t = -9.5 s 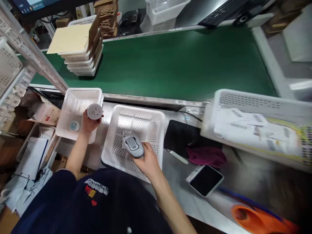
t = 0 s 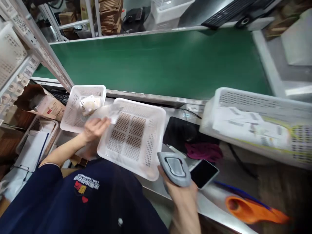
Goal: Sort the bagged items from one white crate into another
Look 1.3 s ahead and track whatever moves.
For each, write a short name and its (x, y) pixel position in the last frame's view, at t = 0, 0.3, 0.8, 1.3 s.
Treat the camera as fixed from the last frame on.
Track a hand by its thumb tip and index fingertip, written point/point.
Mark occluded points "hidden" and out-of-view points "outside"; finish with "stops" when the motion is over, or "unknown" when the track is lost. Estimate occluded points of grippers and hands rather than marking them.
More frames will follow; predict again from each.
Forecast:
gray handheld barcode scanner: (175, 168) (163, 164) (152, 147) (157, 148)
small bagged barcode label: (110, 114) (134, 141) stops
left hand: (106, 124)/(110, 122) (130, 160)/(134, 154) (87, 121)/(89, 118) (89, 106)/(84, 104)
right hand: (157, 166)/(167, 164) (152, 165)/(158, 165) (149, 155)/(152, 153) (150, 154)/(155, 150)

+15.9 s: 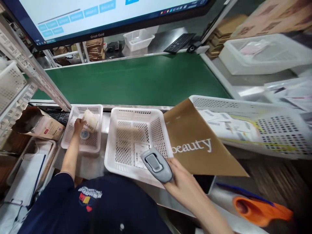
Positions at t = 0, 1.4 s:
gray handheld barcode scanner: (156, 164) (151, 169)
right hand: (162, 176)/(159, 171) (163, 180)/(148, 168)

